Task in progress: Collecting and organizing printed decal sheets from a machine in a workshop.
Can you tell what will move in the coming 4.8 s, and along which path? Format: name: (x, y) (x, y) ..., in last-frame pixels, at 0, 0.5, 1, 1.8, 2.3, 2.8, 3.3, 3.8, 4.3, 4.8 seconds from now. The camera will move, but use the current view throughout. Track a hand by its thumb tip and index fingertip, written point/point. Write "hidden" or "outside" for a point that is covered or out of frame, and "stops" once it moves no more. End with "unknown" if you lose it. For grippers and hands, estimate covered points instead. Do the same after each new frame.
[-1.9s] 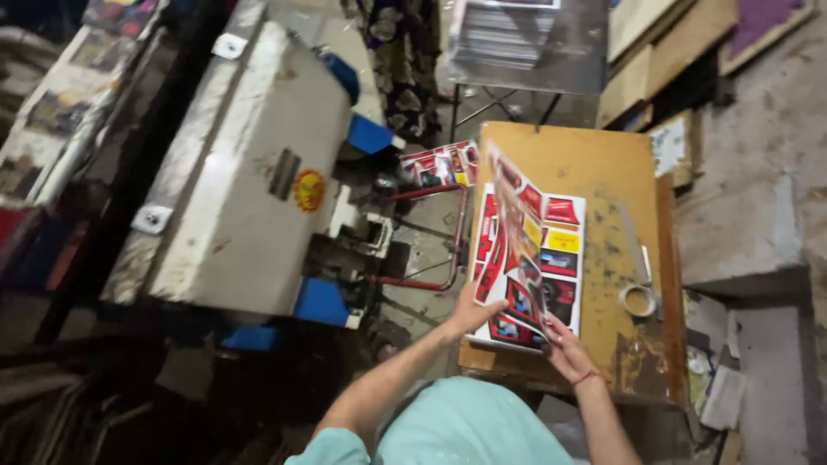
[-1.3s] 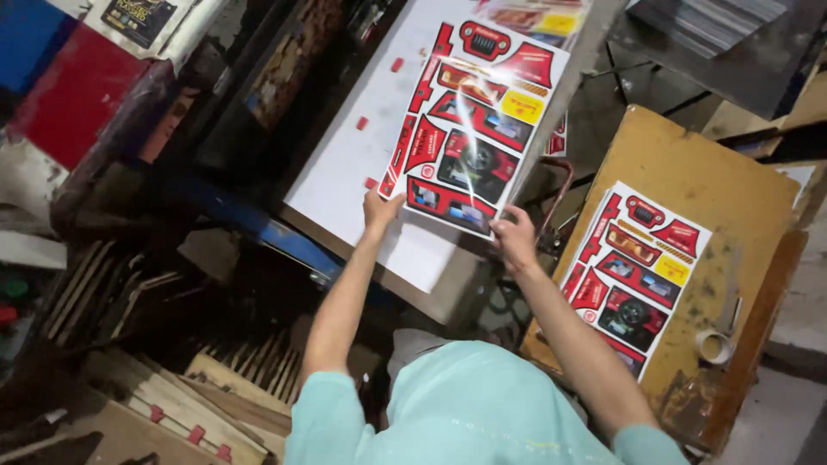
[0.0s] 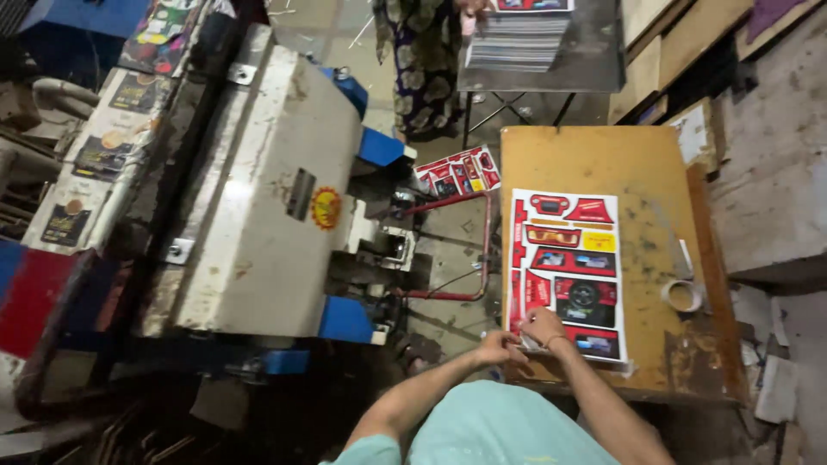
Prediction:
red car decal sheet: (569, 274) (533, 250) (300, 193) (109, 136) (109, 136) (109, 136) (109, 136) (109, 136) hidden hidden
red car decal sheet: hidden (562, 254) (562, 254) (562, 254) (559, 252) (534, 248) (455, 215) (338, 199) (296, 198) (296, 198)
left hand: (525, 354)/(523, 342) (517, 296)/(513, 279) (307, 275)/(302, 271) (276, 269)/(266, 271) (407, 277)/(400, 266) (512, 310)/(506, 301) (411, 269)/(403, 252) (296, 258)/(292, 260) (271, 274)/(263, 274) (430, 294)/(426, 284)
right hand: (519, 324)/(528, 322) (573, 322)/(565, 307) (413, 264)/(413, 243) (430, 251)/(435, 248) (510, 316)/(518, 316) (560, 319)/(572, 309) (493, 285)/(487, 266) (375, 246)/(381, 233) (413, 237)/(414, 231) (512, 311)/(520, 311)

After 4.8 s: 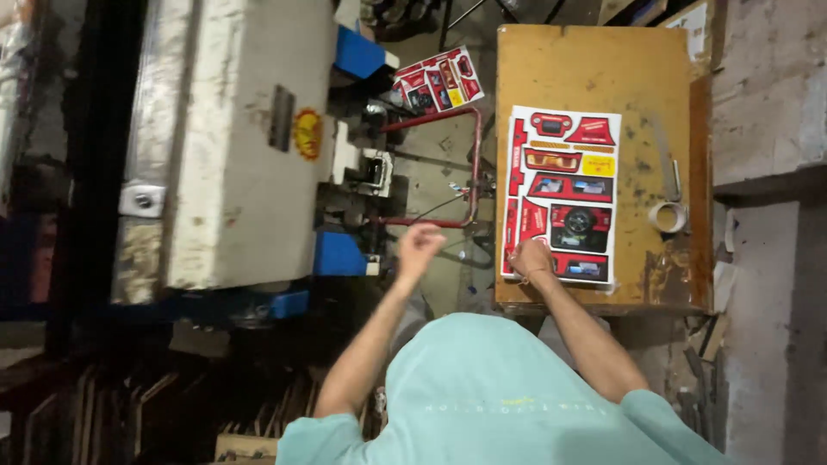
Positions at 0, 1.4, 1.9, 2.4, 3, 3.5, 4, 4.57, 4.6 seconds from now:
red car decal sheet: (563, 194) (334, 117) (304, 124) (304, 124) (304, 124) (304, 124) (304, 124) hidden hidden
red car decal sheet: hidden (518, 187) (518, 187) (573, 189) (567, 182) (448, 122) (319, 118) (255, 109) (255, 109)
left hand: (441, 241)/(436, 230) (290, 198)/(285, 197) (267, 205)/(262, 207) (399, 221)/(396, 214) (543, 240)/(528, 236) (398, 199)/(391, 188) (296, 190)/(289, 189) (269, 209)/(257, 202) (272, 215)/(261, 207)
right hand: (515, 254)/(522, 254) (374, 193)/(376, 178) (393, 181)/(388, 170) (508, 259)/(520, 255) (583, 253)/(591, 243) (501, 207)/(495, 183) (385, 180)/(388, 162) (497, 196)/(501, 195) (503, 208)/(510, 209)

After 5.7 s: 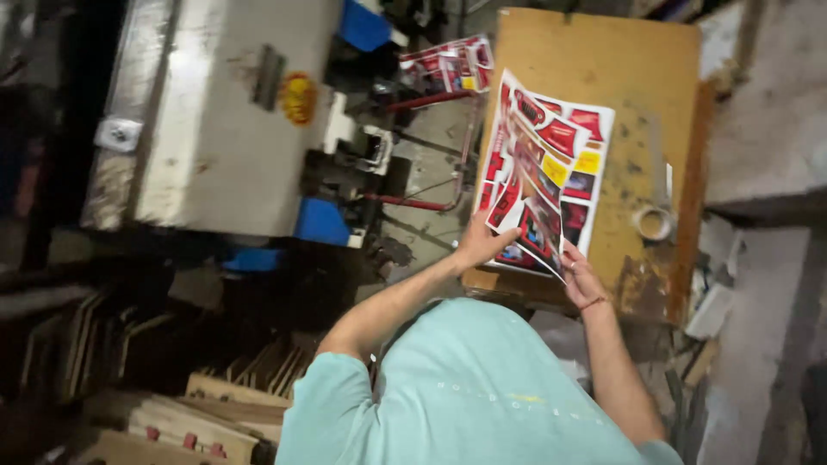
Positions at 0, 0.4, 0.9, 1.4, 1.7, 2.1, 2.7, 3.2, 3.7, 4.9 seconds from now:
red car decal sheet: (532, 181) (351, 101) (299, 86) (226, 63) hidden hidden hidden hidden hidden hidden
red car decal sheet: (579, 187) (579, 187) (579, 187) (579, 187) (568, 196) (544, 189) (484, 139) (522, 170) (528, 169) (597, 146)
left hand: (516, 232)/(512, 212) (321, 183)/(318, 173) (277, 156)/(270, 158) (245, 175)/(235, 165) (340, 191)/(335, 180) (512, 269)/(508, 257) (419, 199)/(415, 186) (466, 237)/(463, 231) (485, 256)/(478, 241) (590, 204)/(589, 187)
right hand: (561, 257)/(557, 239) (417, 187)/(414, 163) (370, 153)/(371, 135) (464, 208)/(479, 212) (477, 253)/(499, 250) (514, 248)/(516, 246) (513, 226)/(509, 212) (536, 243)/(553, 233) (462, 229)/(488, 233) (623, 224)/(602, 218)

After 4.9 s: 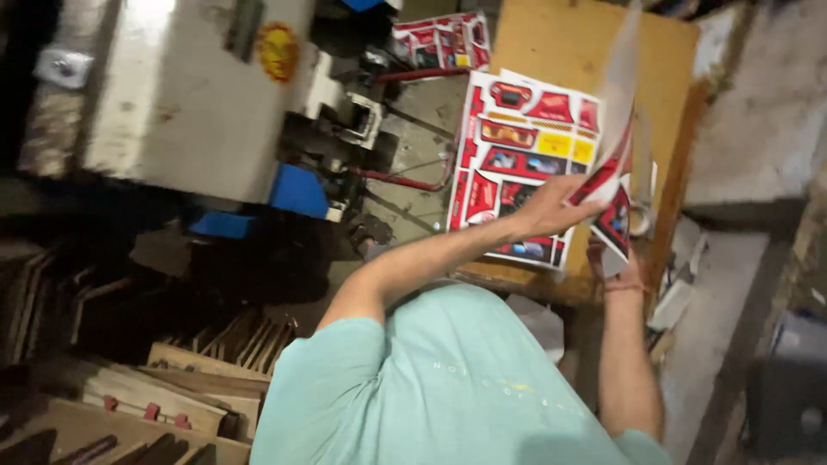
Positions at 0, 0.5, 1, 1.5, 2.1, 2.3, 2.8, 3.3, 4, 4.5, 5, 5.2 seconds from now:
red car decal sheet: (614, 149) (244, 39) (218, 15) outside outside outside outside outside hidden hidden hidden hidden
red car decal sheet: (517, 165) (517, 165) (517, 165) (515, 162) (526, 168) (514, 168) (417, 101) (295, 41) (184, 33) stops
red car decal sheet: hidden hidden hidden (571, 178) (571, 178) (571, 178) (571, 178) (571, 178) (571, 178) (566, 176) (532, 164) (483, 141)
left hand: (597, 206)/(596, 188) (284, 134)/(283, 130) (279, 117)/(269, 119) (218, 153)/(210, 145) (464, 234)/(457, 227) (471, 224)/(464, 219) (362, 167)/(358, 151) (271, 116)/(264, 120) (224, 156)/(218, 144) (484, 241)/(483, 229) (525, 206)/(516, 193) (450, 171)/(446, 149)
right hand: (619, 225)/(600, 218) (399, 129)/(407, 106) (375, 117)/(380, 103) (490, 197)/(521, 174) (513, 258)/(532, 240) (529, 257)/(534, 242) (479, 195)/(475, 174) (374, 121)/(381, 106) (490, 206)/(503, 212) (499, 226)/(508, 228) (563, 237)/(562, 223) (517, 205)/(512, 184)

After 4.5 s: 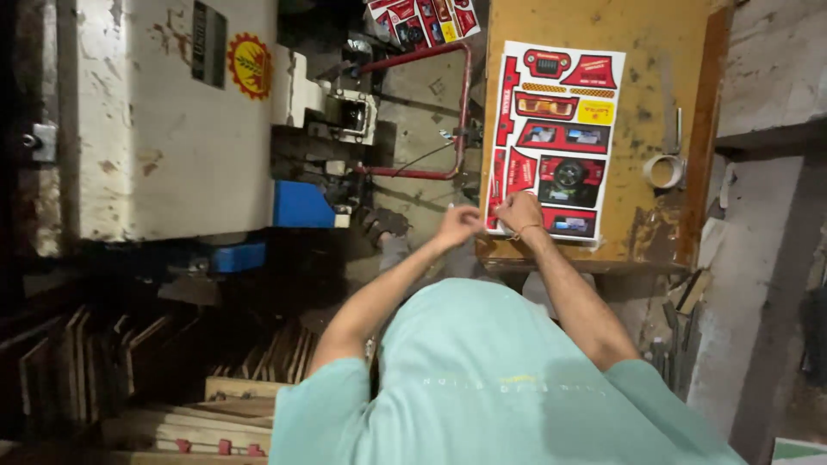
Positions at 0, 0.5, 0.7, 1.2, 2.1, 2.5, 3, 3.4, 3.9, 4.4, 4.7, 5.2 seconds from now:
red car decal sheet: (556, 142) (518, 139) (463, 127) (296, 65) hidden hidden hidden (189, 90) (189, 90) hidden hidden hidden
red car decal sheet: hidden hidden (541, 132) (541, 132) (554, 149) (542, 142) (505, 123) (318, 74) (267, 72) (158, 70) stops
red car decal sheet: hidden hidden hidden hidden hidden hidden (550, 137) (550, 137) (550, 137) (550, 137) (554, 139) (523, 138)
left hand: (484, 227)/(480, 215) (518, 189)/(507, 176) (434, 171)/(426, 149) (254, 151)/(247, 153) (260, 193)/(254, 185) (493, 236)/(494, 225) (498, 189)/(493, 168) (287, 163)/(277, 152) (253, 150)/(246, 153) (219, 162)/(205, 152) (375, 188)/(370, 176) (503, 209)/(493, 199)
right hand: (497, 209)/(505, 209) (563, 207)/(560, 193) (510, 188)/(501, 166) (346, 133)/(351, 115) (478, 220)/(497, 220) (494, 210)/(500, 209) (539, 206)/(531, 195) (400, 159)/(398, 133) (353, 133)/(352, 116) (468, 179)/(481, 175) (482, 213)/(495, 214) (539, 212)/(544, 206)

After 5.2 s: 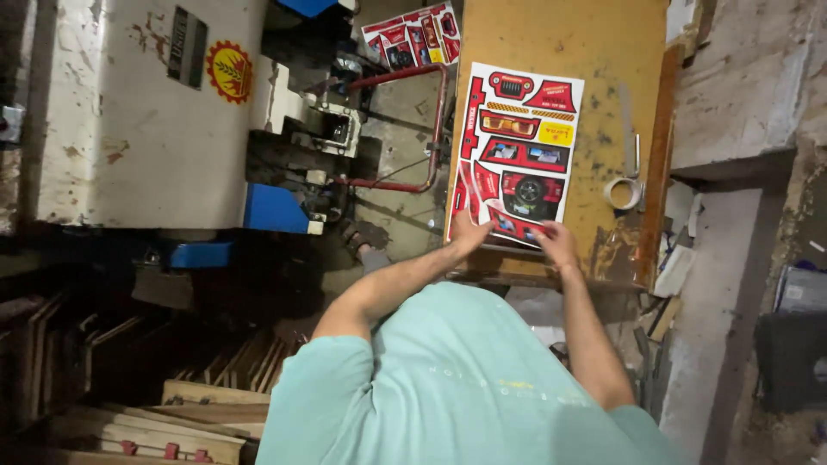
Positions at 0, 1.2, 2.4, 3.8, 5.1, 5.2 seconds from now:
red car decal sheet: (519, 155) (309, 69) hidden hidden hidden hidden
red car decal sheet: hidden (472, 142) (507, 163) (259, 45) hidden hidden
red car decal sheet: hidden hidden hidden (467, 133) (504, 121) (478, 124)
left hand: (495, 223)/(485, 212) (237, 138)/(233, 143) (484, 231)/(479, 216) (230, 129)/(226, 134) (486, 180)/(479, 161) (455, 165)/(451, 140)
right hand: (530, 229)/(536, 223) (338, 136)/(337, 120) (507, 228)/(517, 220) (347, 115)/(345, 100) (530, 207)/(524, 194) (509, 198)/(501, 180)

